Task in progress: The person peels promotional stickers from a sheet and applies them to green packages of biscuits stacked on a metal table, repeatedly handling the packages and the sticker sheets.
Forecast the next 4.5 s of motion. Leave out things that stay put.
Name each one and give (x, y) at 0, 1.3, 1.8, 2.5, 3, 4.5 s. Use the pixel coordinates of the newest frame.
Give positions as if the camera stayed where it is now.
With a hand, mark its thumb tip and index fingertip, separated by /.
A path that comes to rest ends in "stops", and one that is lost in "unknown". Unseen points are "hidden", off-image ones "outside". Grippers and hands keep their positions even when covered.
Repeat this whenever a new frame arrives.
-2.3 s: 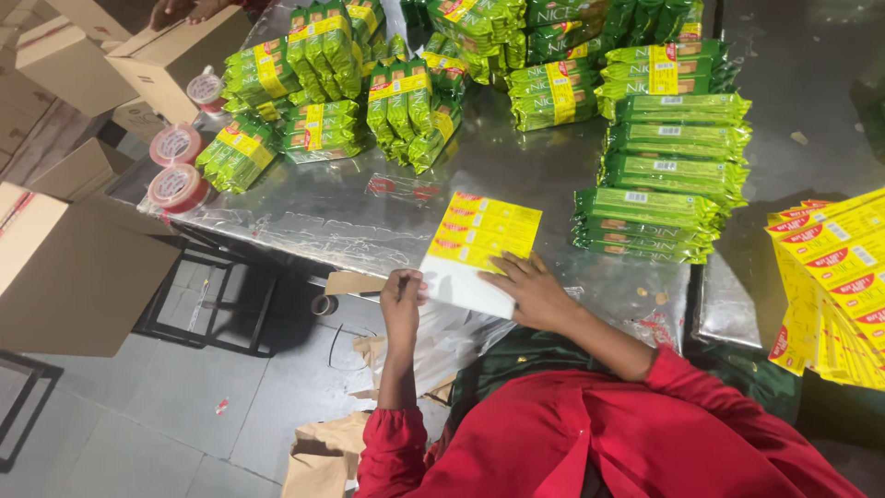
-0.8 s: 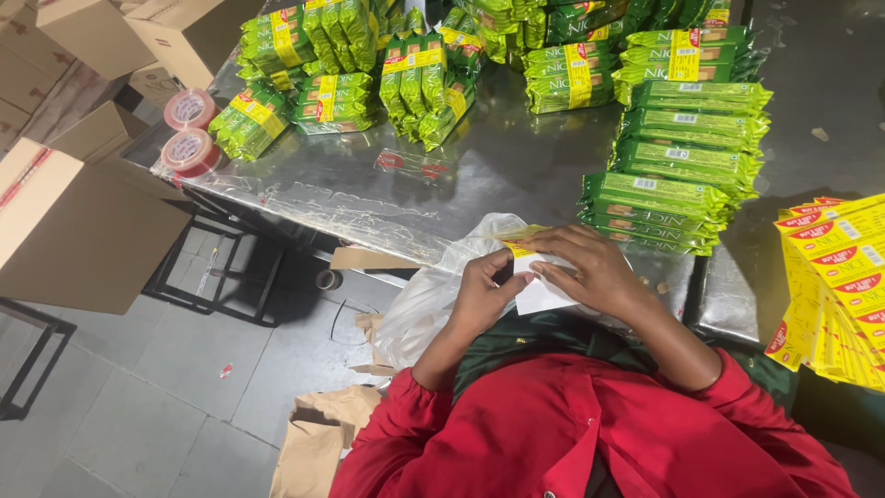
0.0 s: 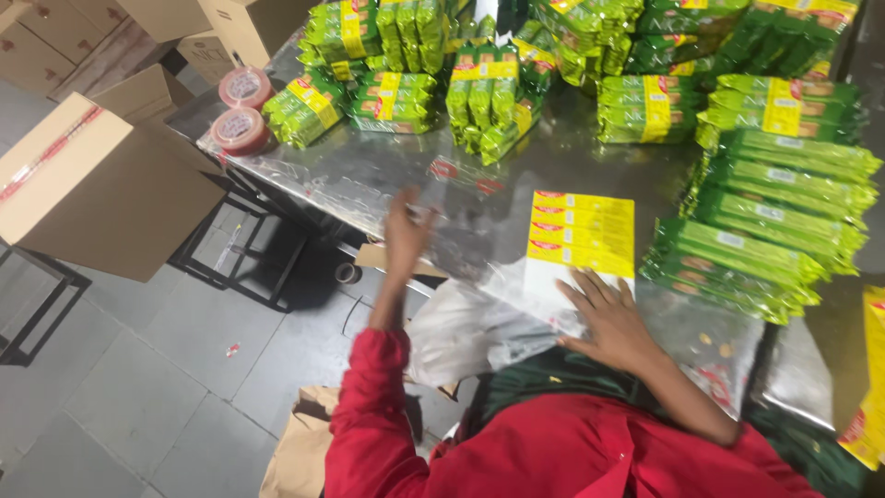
sticker sheet with white backing: (579, 263) (585, 246) (585, 246) (585, 246) (585, 246) (523, 198)
red tape roll: (245, 89) (253, 92) (244, 94) outside outside outside
yellow promotional sticker: (579, 257) (585, 253) (585, 253) (585, 253) (585, 253) (522, 198)
yellow promotional sticker: (581, 238) (586, 234) (586, 234) (586, 234) (586, 234) (517, 184)
yellow promotional sticker: (582, 220) (587, 214) (587, 214) (587, 214) (587, 214) (517, 180)
left hand: (437, 210)/(414, 191) (279, 104)/(251, 114) (270, 102)/(256, 114) outside outside (492, 237)/(481, 240)
right hand: (559, 342)/(560, 282) (606, 336)/(581, 299) (579, 328)/(572, 287) (574, 337)/(565, 306) (568, 321)/(559, 295) outside

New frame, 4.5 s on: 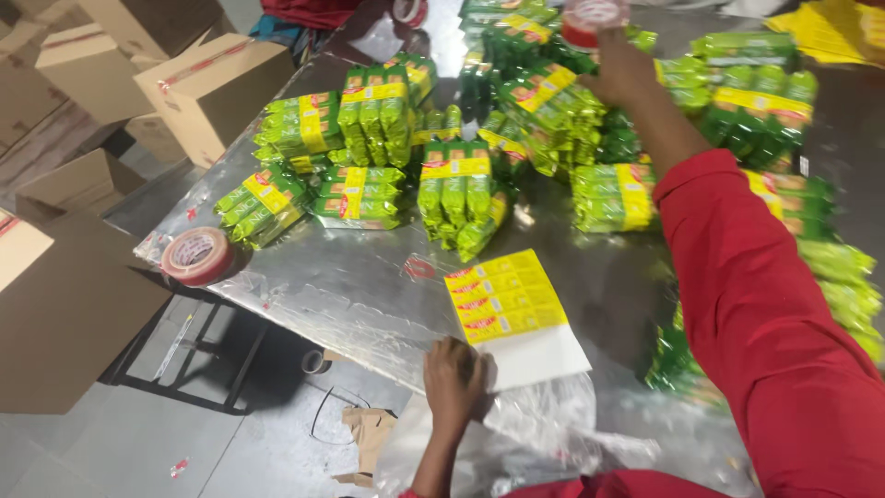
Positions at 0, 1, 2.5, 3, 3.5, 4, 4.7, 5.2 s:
sticker sheet with white backing: (516, 321) (514, 323) outside outside outside outside outside outside
red tape roll: (595, 19) (324, 244) (335, 257) stops
yellow promotional sticker: (514, 322) (511, 321) hidden hidden hidden (814, 497) hidden hidden
left hand: (483, 358)/(470, 361) (491, 361)/(478, 363) (671, 469)/(674, 453) outside/(741, 482) outside/(761, 494) (718, 493)/(725, 458) outside/(741, 477) outside/(736, 484)
right hand: (580, 83)/(604, 26) (357, 259)/(334, 240) (697, 479)/(703, 454) outside/(768, 485) outside/(765, 477) (753, 494)/(753, 456) (760, 495)/(757, 470) outside/(759, 475)

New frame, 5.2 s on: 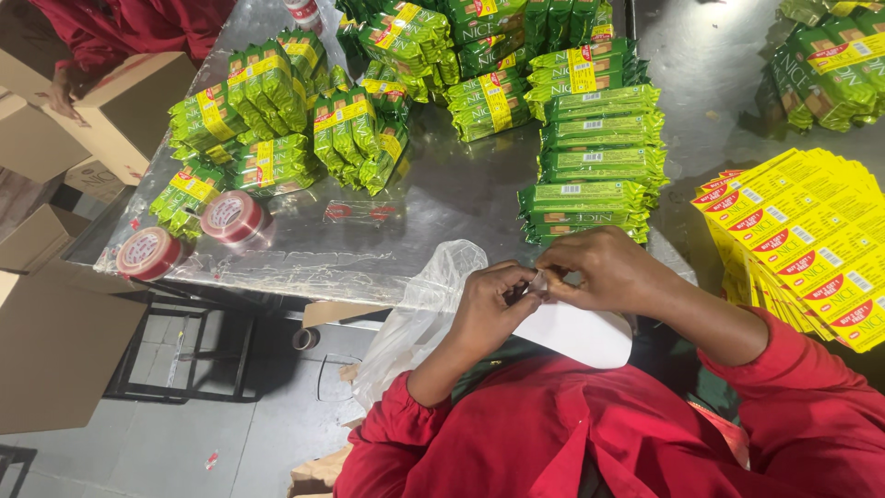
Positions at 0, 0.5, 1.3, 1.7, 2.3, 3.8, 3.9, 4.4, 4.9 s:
sticker sheet with white backing: (574, 321) (550, 291) (442, 260) (430, 243) (419, 246) stops
yellow promotional sticker: hidden hidden (674, 174) (602, 208) (564, 275) (641, 301) (640, 302) (636, 304) (614, 282)
bundle of green biscuit packs: (584, 210) (584, 210) (584, 210) (584, 210) (584, 210) (622, 259) (621, 260) (619, 260) (613, 239)
left hand: (537, 297)/(538, 282) (531, 274)/(524, 254) (409, 272)/(389, 253) (441, 241)/(416, 222) (545, 234)/(542, 231) (595, 301)/(592, 273) (594, 305)/(593, 275) (592, 309)/(602, 279) (579, 275)/(587, 226)
right hand: (544, 286)/(545, 268) (546, 264)/(539, 243) (717, 171)/(702, 165) (655, 250)/(634, 239) (603, 340)/(596, 303) (631, 275)/(644, 254) (630, 276)/(644, 255) (629, 277)/(645, 257) (624, 289)/(642, 259)

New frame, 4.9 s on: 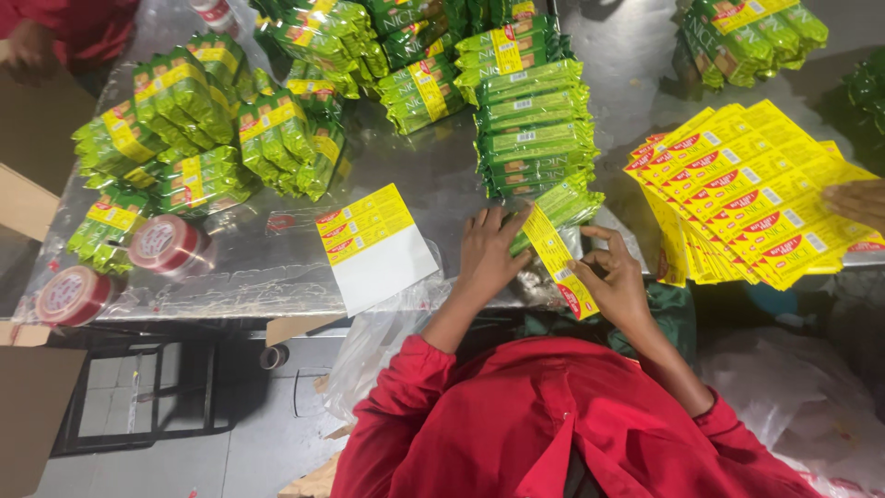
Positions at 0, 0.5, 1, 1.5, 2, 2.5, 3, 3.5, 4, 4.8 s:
sticker sheet with white backing: (375, 250) (375, 250) (375, 250) (375, 250) (375, 250) (377, 251) (420, 287) (502, 253) (512, 286) (509, 255)
yellow promotional sticker: (557, 260) (545, 248) (520, 238) (448, 249) (378, 249) (192, 152) stops
bundle of green biscuit packs: (553, 217) (546, 219) (523, 220) (452, 224) (370, 236) (194, 153) stops
yellow promotional sticker: (371, 238) (371, 238) (371, 238) (371, 238) (371, 238) (362, 234) (419, 283) (497, 238) (500, 239) (505, 240)
yellow promotional sticker: (364, 221) (364, 221) (364, 221) (364, 221) (364, 221) (356, 220) (419, 264) (505, 213) stops
left hand: (528, 256)/(529, 207) (522, 251)/(510, 189) (514, 259)/(480, 209) (469, 266)/(432, 236) (392, 273)/(361, 257) (261, 183)/(239, 175) (365, 320)/(376, 320) (464, 290)/(466, 271) (493, 307)/(493, 274) (470, 285)/(473, 266)
right hand: (572, 264)/(585, 233) (574, 268)/(579, 240) (559, 231)/(578, 202) (462, 284)/(475, 210) (403, 280)/(409, 213) (402, 310)/(378, 270) (439, 334)/(418, 327) (475, 284)/(463, 252) (500, 280)/(497, 263) (530, 224)/(524, 219)

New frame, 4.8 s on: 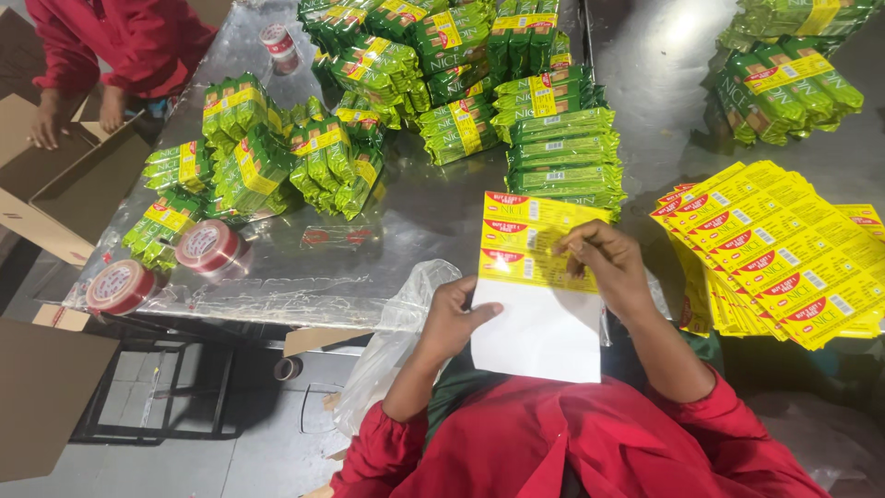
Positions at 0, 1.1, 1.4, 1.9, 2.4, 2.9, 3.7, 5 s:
sticker sheet with white backing: (539, 285) (433, 256) (422, 259) (419, 252) (419, 252) (419, 252) (419, 252) (430, 263)
yellow promotional sticker: (536, 270) (665, 216) (597, 243) (571, 273) (554, 228) (557, 226) (533, 242) (309, 107)
bundle of green biscuit packs: (564, 185) (564, 185) (564, 185) (564, 185) (564, 185) (574, 193) (537, 227) (308, 110)
yellow promotional sticker: (542, 239) (424, 230) (417, 237) (413, 231) (413, 231) (413, 231) (413, 231) (424, 232)
left hand: (502, 309)/(505, 290) (416, 286)/(404, 260) (487, 256)/(466, 231) (554, 238)/(551, 229) (546, 180)/(541, 175) (542, 173)/(535, 146) (529, 264)/(502, 216) (380, 264)/(385, 262)
right hand: (563, 255)/(558, 250) (694, 233)/(685, 215) (633, 292)/(631, 286) (596, 322)/(594, 299) (563, 274)/(568, 249) (565, 259)/(567, 242) (570, 240)/(589, 220) (450, 330)/(444, 283)

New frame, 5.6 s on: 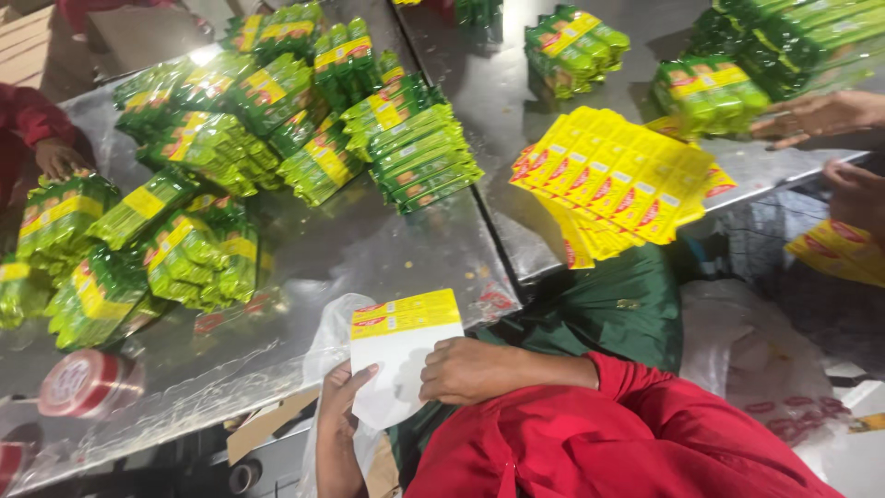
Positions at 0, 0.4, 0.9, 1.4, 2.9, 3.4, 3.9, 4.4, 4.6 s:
sticker sheet with white backing: (404, 353) (485, 328) (532, 317) (519, 369) (375, 311) (336, 322) stops
yellow promotional sticker: (407, 322) (451, 301) (523, 266) hidden (496, 169) (409, 275) (450, 266) (523, 217) (529, 224)
bundle of green biscuit packs: (430, 173) (430, 173) (430, 173) (430, 173) (430, 173) (430, 173) (430, 173) (457, 167) (485, 185)
left hand: (375, 369)/(379, 354) (453, 322)/(449, 292) (502, 311)/(500, 290) (475, 321)/(467, 316) (346, 333)/(325, 318) (382, 281)/(371, 266) (422, 245)/(414, 242) (434, 189)/(425, 153) (466, 221)/(454, 189)
right hand: (443, 405)/(436, 400) (499, 318)/(489, 288) (524, 310)/(520, 285) (485, 306)/(492, 294) (532, 151)/(516, 151) (443, 302)/(430, 287) (464, 249)/(461, 229) (509, 186)/(508, 178) (509, 192)/(511, 176)

